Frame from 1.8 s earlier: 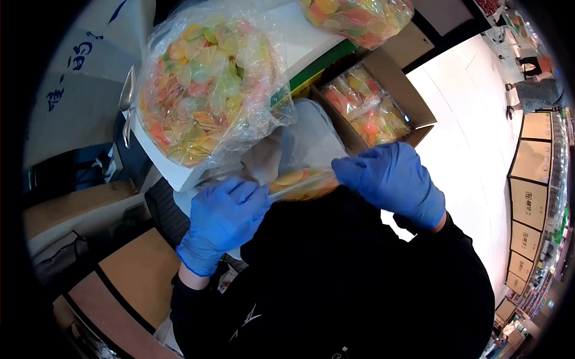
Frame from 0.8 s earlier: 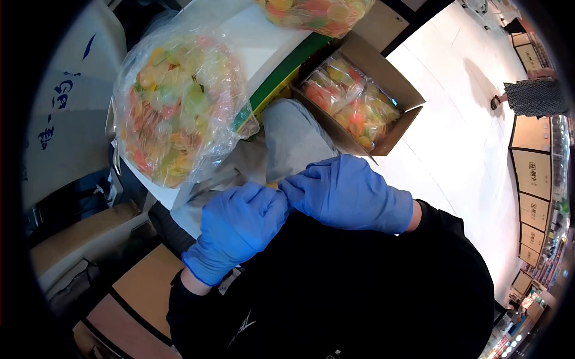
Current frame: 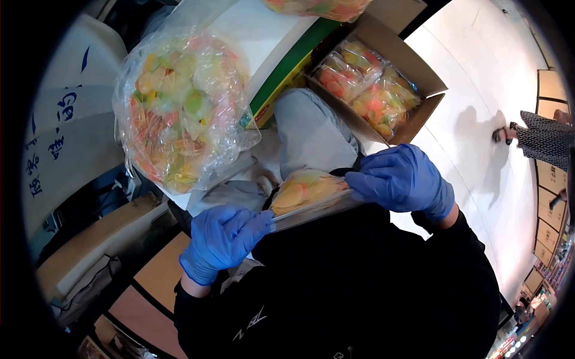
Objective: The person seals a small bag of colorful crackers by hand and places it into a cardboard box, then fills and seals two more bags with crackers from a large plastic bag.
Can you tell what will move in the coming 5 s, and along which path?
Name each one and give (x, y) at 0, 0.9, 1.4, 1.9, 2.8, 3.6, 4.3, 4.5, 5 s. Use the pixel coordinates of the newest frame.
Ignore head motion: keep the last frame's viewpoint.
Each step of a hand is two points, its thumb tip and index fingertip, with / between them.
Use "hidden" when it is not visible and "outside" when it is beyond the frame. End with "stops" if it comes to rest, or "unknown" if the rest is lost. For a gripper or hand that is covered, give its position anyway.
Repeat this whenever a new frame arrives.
small clear bag of colorful crackers: (308, 197) (335, 159) (322, 157) (319, 169) (370, 89) (339, 72) (340, 80) stops
left hand: (265, 223)/(268, 214) (298, 178)/(300, 165) (291, 176)/(293, 165) (298, 175)/(287, 172) (295, 131)/(303, 111) (290, 146)/(299, 127) (180, 185)/(167, 166) (167, 208)/(159, 201) (178, 255)/(176, 251)
right hand: (367, 189)/(356, 176) (385, 162)/(380, 149) (361, 153)/(350, 146) (350, 181)/(328, 137) (379, 86)/(382, 87) (343, 91)/(332, 76) (235, 40)/(223, 33) (179, 38)/(156, 36) (217, 9)/(211, 6)

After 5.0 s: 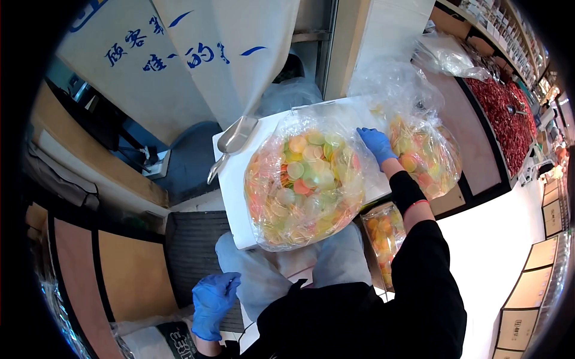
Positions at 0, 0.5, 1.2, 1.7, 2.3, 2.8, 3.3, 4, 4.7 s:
small clear plastic bag for crackers: hidden (368, 67) (355, 233) (363, 249) (366, 260) (349, 262) (364, 265) (335, 266) (356, 241)
left hand: (239, 281)/(237, 276) (288, 269)/(291, 252) (361, 268)/(358, 254) (364, 277)/(359, 270) (367, 294)/(365, 290) (363, 296)/(361, 291) (366, 282)/(358, 282) (375, 297)/(371, 297) (376, 299)/(376, 297)
right hand: (364, 139)/(361, 133) (406, 86)/(404, 81) (399, 222)/(388, 202) (378, 277)/(377, 258) (379, 293)/(372, 285) (365, 290)/(357, 277) (374, 286)/(381, 289) (362, 289)/(362, 267) (381, 255)/(361, 223)

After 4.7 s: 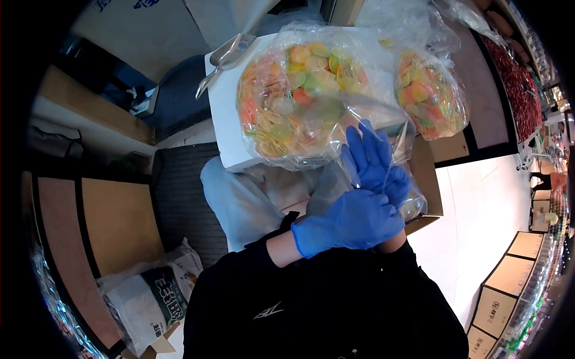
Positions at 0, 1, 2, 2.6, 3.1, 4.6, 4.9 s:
small clear plastic bag for crackers: (368, 148) (361, 182) (349, 198) (306, 204) (305, 235) (230, 233) (225, 216)
left hand: (387, 227)/(388, 223) (321, 156)/(327, 128) (319, 211)/(318, 204) (242, 211)/(212, 162) (316, 269)/(354, 246) (253, 246)/(212, 185) (256, 233)/(200, 170)
right hand: (400, 166)/(376, 126) (412, 166)/(367, 140) (368, 207)/(335, 183) (352, 242)/(323, 211) (297, 277)/(286, 245) (312, 82)/(300, 68) (313, 75)/(307, 60)

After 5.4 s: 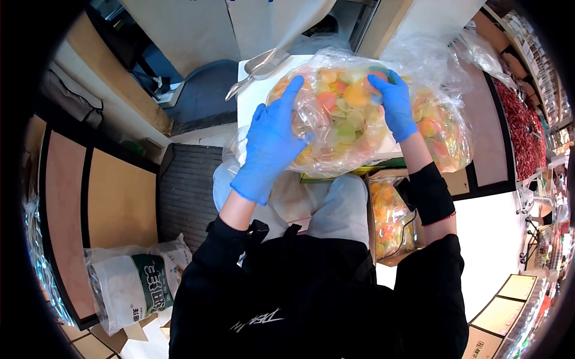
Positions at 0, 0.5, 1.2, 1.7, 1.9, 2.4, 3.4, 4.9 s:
small clear plastic bag for crackers: (296, 126) (321, 118) (323, 119) (311, 111) (299, 104) (265, 105) (321, 116) (318, 104)
handful of colorful crackers: (368, 85) (344, 95) hidden hidden hidden hidden hidden hidden
handful of colorful crackers: hidden hidden hidden hidden hidden (326, 108) (372, 71) (320, 95)
left hand: (310, 132)/(299, 81) (327, 125)/(319, 74) (328, 131)/(319, 75) (325, 123)/(304, 71) (318, 115)/(285, 66) (294, 121)/(245, 69) (328, 117)/(309, 67) (337, 112)/(306, 50)
right hand: (372, 77)/(373, 70) (347, 95)/(342, 84) (331, 105)/(322, 87) (331, 91)/(322, 76) (351, 82)/(348, 70) (330, 115)/(323, 89) (380, 65)/(376, 58) (367, 67)/(353, 53)

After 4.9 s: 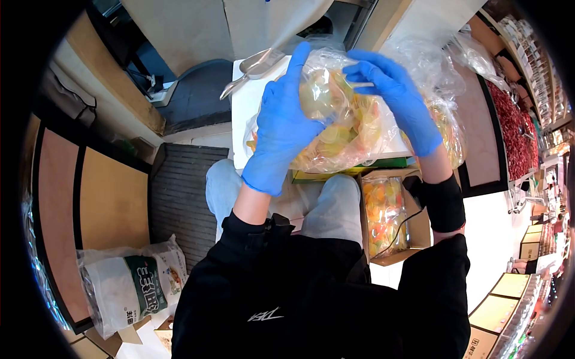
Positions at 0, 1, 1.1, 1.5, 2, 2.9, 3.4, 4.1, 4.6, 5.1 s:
small clear plastic bag for crackers: (316, 103) (324, 133) (322, 131) (289, 122) (271, 124) (309, 134) (322, 131) (325, 130) (287, 111) (288, 114)
handful of colorful crackers: hidden hidden hidden hidden (333, 134) (346, 121) (355, 110) (331, 120) hidden hidden
left hand: (335, 112)/(306, 50) (333, 146)/(334, 73) (331, 144)/(335, 74) (305, 138)/(282, 70) (290, 141)/(257, 74) (318, 139)/(312, 83) (324, 138)/(323, 84) (327, 138)/(320, 81) (307, 124)/(267, 66) (308, 126)/(271, 67)
right hand: (365, 68)/(352, 54) (344, 108)/(336, 103) (344, 111)/(336, 106) (347, 116)/(345, 102) (336, 144)/(328, 124) (342, 127)/(335, 110) (358, 113)/(348, 86) (343, 114)/(334, 87) (341, 126)/(333, 111) (319, 124)/(311, 108)

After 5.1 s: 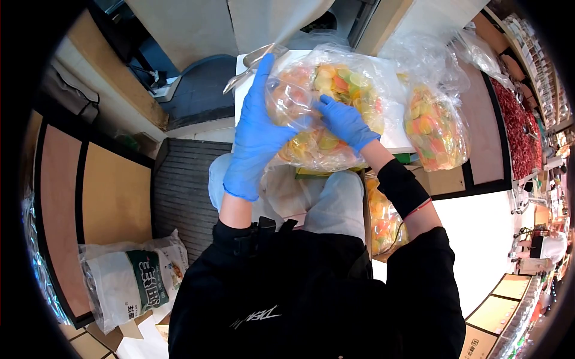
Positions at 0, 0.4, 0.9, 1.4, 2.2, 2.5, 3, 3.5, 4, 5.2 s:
small clear plastic bag for crackers: (291, 106) (311, 111) (327, 127) (330, 140) (301, 153) (300, 162) (299, 165) (293, 158) (280, 162) (239, 162)
handful of colorful crackers: (322, 112) (345, 95) (350, 100) (343, 119) hidden hidden hidden hidden hidden hidden
left hand: (311, 118)/(273, 60) (325, 124)/(300, 65) (333, 129)/(330, 72) (336, 134)/(340, 80) (268, 158)/(247, 136) (262, 146)/(262, 142) (268, 151)/(258, 141) (223, 155)/(256, 131) (257, 158)/(265, 146) (213, 165)/(219, 150)
right hand: (322, 118)/(315, 102) (346, 101)/(346, 90) (354, 103)/(351, 98) (353, 109)/(339, 103) (357, 121)/(336, 117) (333, 179)/(315, 143) (314, 185)/(306, 147) (316, 159)/(306, 145) (311, 172)/(304, 137) (290, 99)/(283, 74)

